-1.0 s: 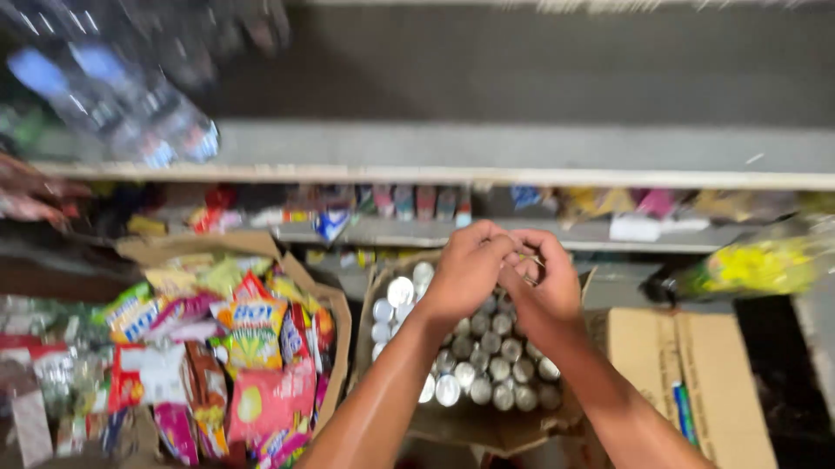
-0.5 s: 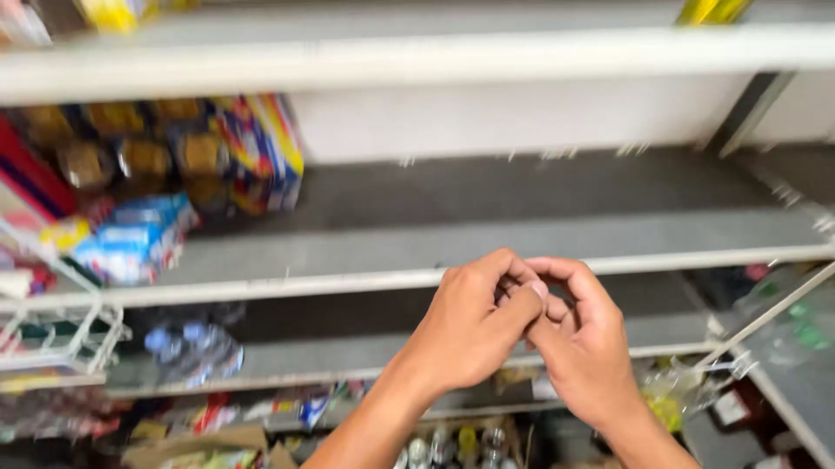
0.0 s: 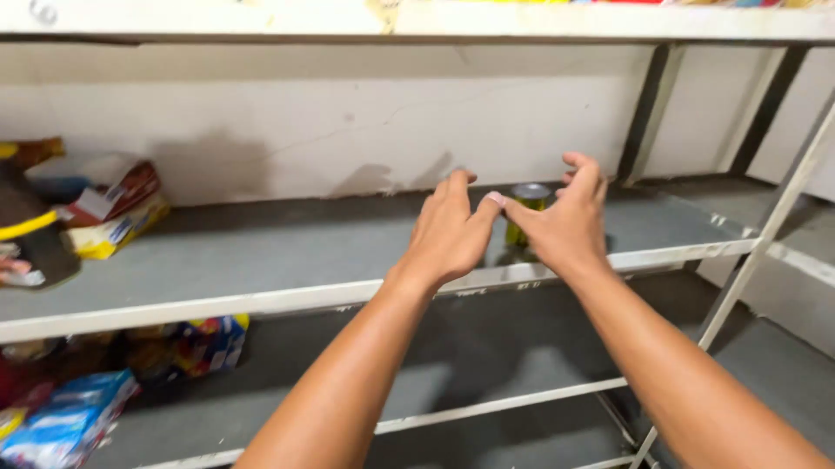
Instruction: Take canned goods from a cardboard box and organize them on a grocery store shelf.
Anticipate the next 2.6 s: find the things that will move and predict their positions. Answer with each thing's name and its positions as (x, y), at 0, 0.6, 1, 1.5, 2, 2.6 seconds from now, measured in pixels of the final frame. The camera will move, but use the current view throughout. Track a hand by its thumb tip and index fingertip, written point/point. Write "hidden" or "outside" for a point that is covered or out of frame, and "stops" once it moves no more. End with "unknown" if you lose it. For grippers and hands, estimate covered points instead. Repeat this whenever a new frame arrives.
yellow-labeled can with silver lid: (526, 218) (509, 207) (518, 204) (551, 207) (437, 336) outside
left hand: (500, 201)/(474, 181) (521, 204)/(485, 218) (529, 200)/(493, 218) (553, 219)/(528, 199) (413, 341)/(429, 325) outside
right hand: (502, 201)/(568, 158) (508, 210)/(516, 194) (513, 209)/(525, 193) (521, 209)/(561, 189) (419, 371)/(436, 314) outside

